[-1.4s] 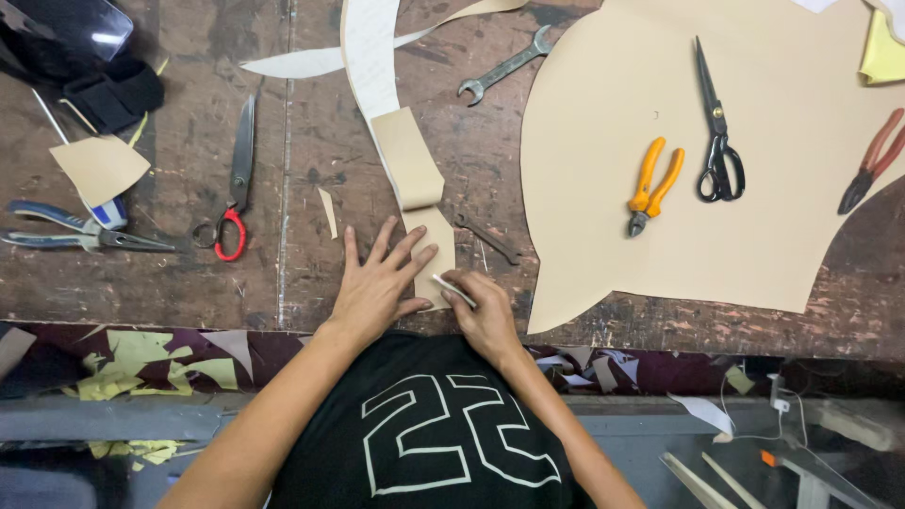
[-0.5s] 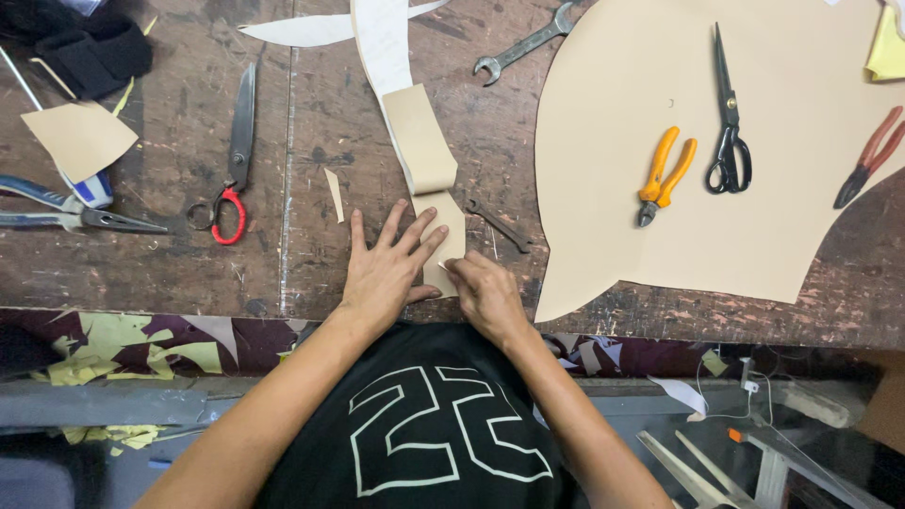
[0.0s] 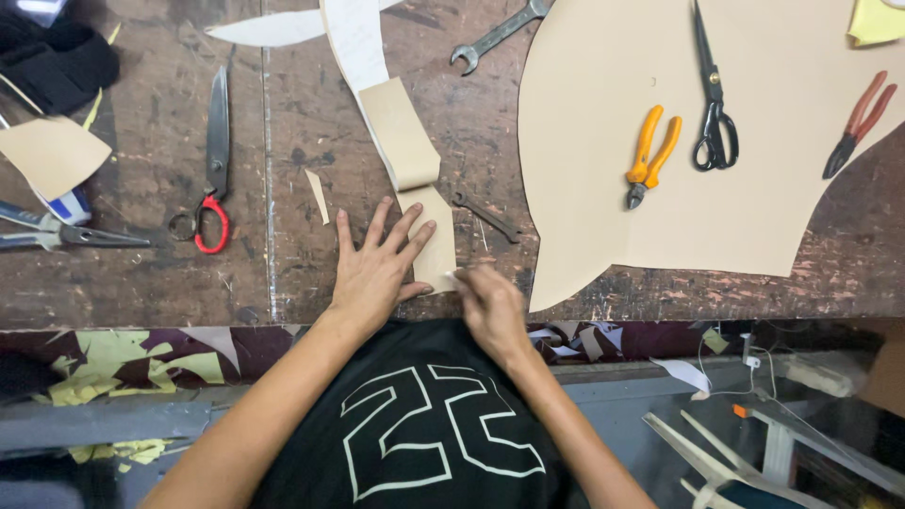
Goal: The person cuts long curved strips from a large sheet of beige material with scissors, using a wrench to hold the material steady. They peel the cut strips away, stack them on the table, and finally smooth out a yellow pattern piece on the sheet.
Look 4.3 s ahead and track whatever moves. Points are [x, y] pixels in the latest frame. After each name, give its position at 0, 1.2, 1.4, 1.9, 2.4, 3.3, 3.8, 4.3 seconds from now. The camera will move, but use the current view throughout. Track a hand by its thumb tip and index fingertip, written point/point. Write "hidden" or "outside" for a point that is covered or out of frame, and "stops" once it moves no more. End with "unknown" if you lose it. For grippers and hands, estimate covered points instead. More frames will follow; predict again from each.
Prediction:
white marking pencil: [452, 277] hidden hidden [649, 250] [798, 234] [743, 176] [763, 180] [763, 180]
long curved white and beige strip with angled end: [428, 226] [392, 142] [389, 135] [596, 143] [662, 112] [657, 123] stops
curved white and beige strip: [368, 68] [357, 20] [356, 8] [646, 113] [679, 100] [668, 113] stops
small dark wrench: [485, 218] hidden hidden [652, 239] [785, 248] [843, 218] stops
thin tapered white and beige offcut: [276, 28] [276, 28] [276, 28] [276, 28] [276, 28] [307, 109] [393, 76] [393, 76]
left hand: [425, 292]/[431, 223] [381, 94]/[343, 83] [372, 97]/[337, 56] [628, 67]/[634, 38] [617, 183]/[633, 160] [348, 72]/[313, 34] [560, 189]/[545, 154] [555, 216]/[537, 176]
right hand: [462, 283]/[458, 273] [464, 229]/[476, 208] [472, 235]/[480, 221] [616, 243]/[620, 231] [768, 225]/[772, 216] [724, 188]/[727, 170] [723, 232]/[745, 225] [743, 250]/[744, 259]

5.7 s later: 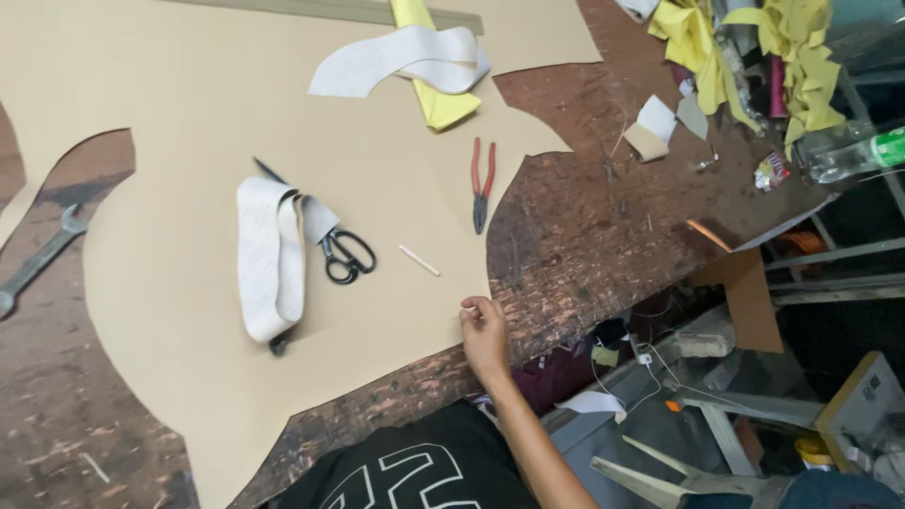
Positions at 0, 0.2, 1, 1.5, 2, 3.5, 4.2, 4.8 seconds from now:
orange-handled cutting pliers: [279, 345] [279, 345] [279, 345] [279, 345] [279, 345] [280, 288] [464, 265] [463, 278]
white marking pencil: [419, 260] [421, 261] [553, 218] [567, 228] stops
long curved white and beige strip with angled end: [263, 266] [263, 266] [273, 323] [335, 324] [266, 310] [221, 329] [189, 287] [204, 301]
curved white and beige strip: [274, 254] [274, 254] [247, 300] [325, 319] [265, 274] [202, 241] [353, 254] [425, 184]
left hand: [35, 370]/outside [92, 332]/outside [207, 359]/[151, 347] [371, 342]/[309, 287] [307, 405]/[283, 380] [205, 392]/[188, 393] [388, 349]/[409, 286] [269, 374]/[212, 351]
right hand: [464, 310]/[466, 302] [436, 293]/[442, 273] [547, 230]/[551, 223] [371, 285]/[343, 332] [251, 176]/[246, 147] [274, 324]/[288, 285] [446, 281]/[472, 263] [461, 166]/[450, 154]

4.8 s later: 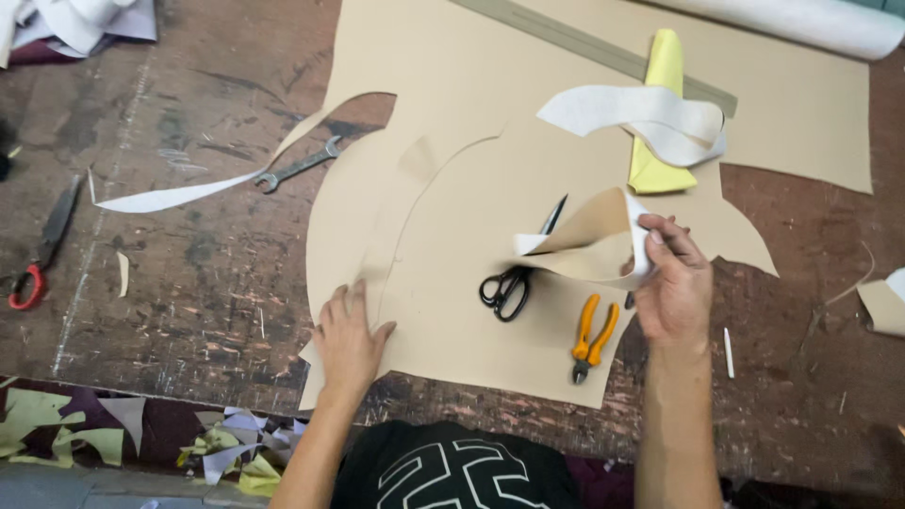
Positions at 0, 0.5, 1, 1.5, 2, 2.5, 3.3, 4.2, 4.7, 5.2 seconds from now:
long curved white and beige strip with angled end: [385, 247] [384, 241] [319, 299] [435, 277] [396, 213] [399, 227] [381, 225] [356, 235] [367, 212] [361, 208]
left hand: [391, 326]/[364, 285] [359, 316]/[364, 309] [243, 225]/[250, 228] [350, 354]/[348, 350] [349, 356]/[340, 326] [343, 349]/[340, 304] [387, 127]/[406, 92] [353, 236]/[350, 221] [399, 151]/[397, 112] [415, 120]/[435, 88]
right hand: [648, 239]/[642, 223] [466, 302]/[463, 233] [428, 397]/[427, 397] [585, 193]/[580, 188] [387, 123]/[380, 81] [435, 205]/[445, 176] [479, 325]/[483, 304] [410, 338]/[408, 323] [346, 354]/[357, 332] [353, 354]/[382, 335]

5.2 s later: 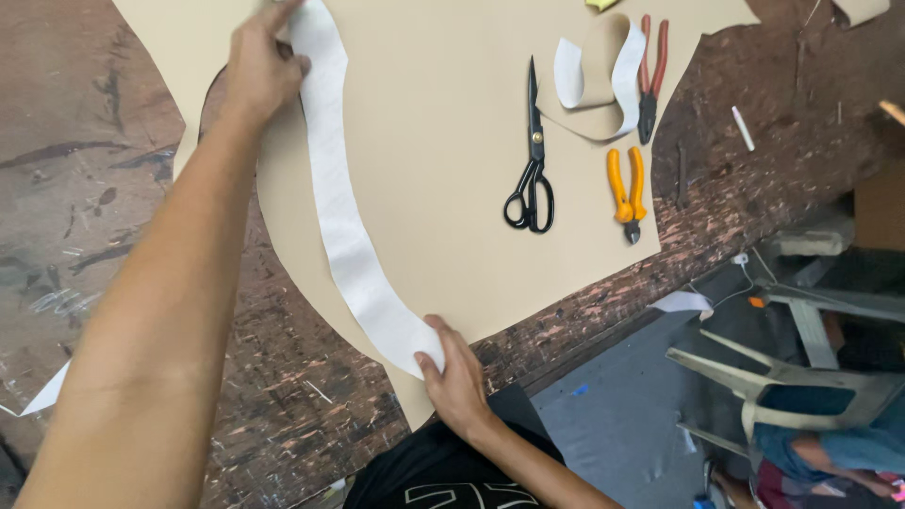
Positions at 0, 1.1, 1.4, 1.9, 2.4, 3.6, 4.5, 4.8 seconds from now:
long curved white and beige strip with angled end: [337, 219] [334, 201] [333, 203] [324, 197] [316, 202] [314, 208] [310, 193] [308, 187]
left hand: [300, 63]/[296, 2] [339, 180]/[328, 123] [330, 118]/[300, 62] [363, 212]/[355, 168] [335, 214]/[327, 174] [333, 156]/[329, 112] [317, 128]/[315, 84] [296, 88]/[279, 26]
right hand: [420, 354]/[432, 318] [441, 341]/[442, 325] [439, 328]/[440, 321] [439, 322]/[437, 311] [432, 329]/[432, 316] [430, 343]/[443, 312] [417, 368]/[408, 335] [424, 359]/[424, 324]

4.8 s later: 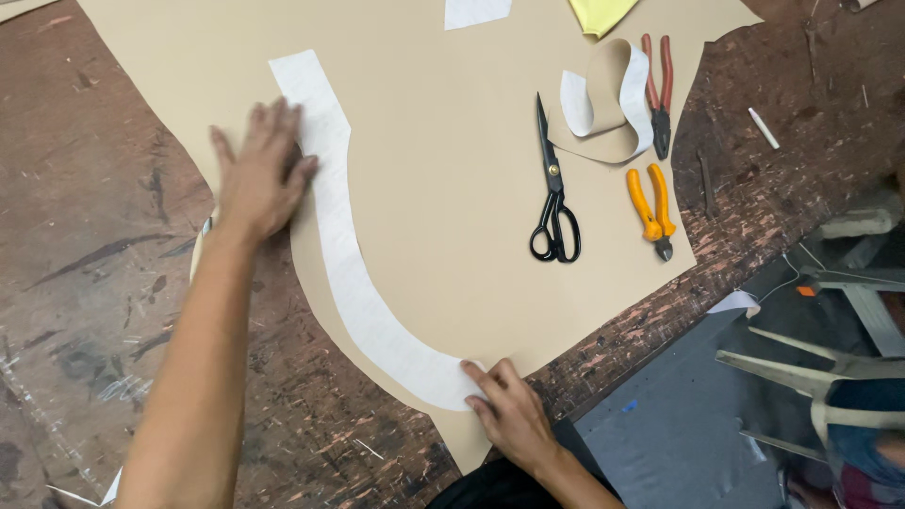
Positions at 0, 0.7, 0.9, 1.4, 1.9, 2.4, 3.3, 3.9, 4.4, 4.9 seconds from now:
black tailor scissors: [553, 181] [553, 181] [553, 181] [553, 181] [553, 181] [553, 181] [554, 248] [560, 467] [558, 473] [543, 460]
long curved white and beige strip with angled end: [338, 247] [339, 252] [338, 253] [341, 258] [339, 261] [330, 249] [341, 284] [351, 305] [353, 306] [359, 311]
left hand: [318, 159]/[298, 104] [332, 210]/[302, 139] [334, 213]/[302, 138] [340, 223]/[313, 148] [343, 222]/[315, 152] [447, 382]/[444, 357] [464, 402]/[459, 369] [466, 402]/[466, 371] stops
right hand: [468, 401]/[463, 366] [515, 387]/[507, 354] [500, 378]/[490, 349] [480, 382]/[477, 362] [517, 368]/[513, 350] [549, 354]/[546, 336] [562, 295]/[565, 278] outside/[582, 498] outside/[574, 506] outside/[559, 483]

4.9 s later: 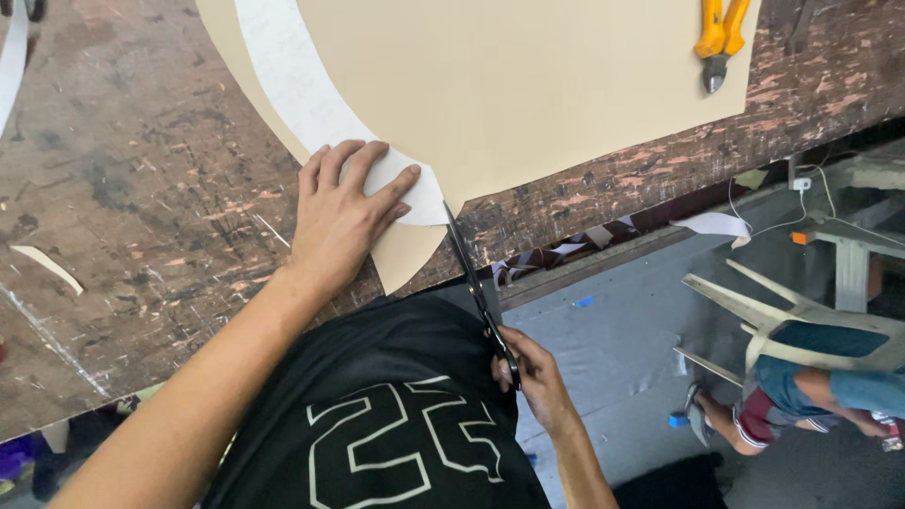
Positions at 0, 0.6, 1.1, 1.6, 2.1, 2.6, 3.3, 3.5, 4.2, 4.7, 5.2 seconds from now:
black tailor scissors: [479, 300] [477, 297] [476, 289] [470, 277] [488, 269] [568, 258] [590, 286] [584, 281] [565, 248] [563, 253] [547, 257]
long curved white and beige strip with angled end: [294, 73] [295, 75] [299, 82] [300, 83] [299, 79] outside outside outside outside outside outside
left hand: [404, 211]/[415, 172] [404, 210]/[415, 173] [404, 212]/[416, 172] [406, 211]/[410, 165] [404, 212]/[411, 165] [479, 279]/[503, 227] [534, 272]/[564, 219] [519, 272]/[556, 237] [321, 56]/outside [327, 200]/[343, 139] [355, 159]/[369, 104]
right hand: [497, 361]/[491, 330] [492, 358]/[488, 328] [487, 350]/[487, 317] [487, 338]/[488, 306] [496, 331]/[497, 303] [556, 323]/[551, 301] [575, 333]/[576, 313] [569, 328]/[569, 306] [561, 300]/[558, 279] [556, 309]/[554, 289] [540, 313]/[540, 291]

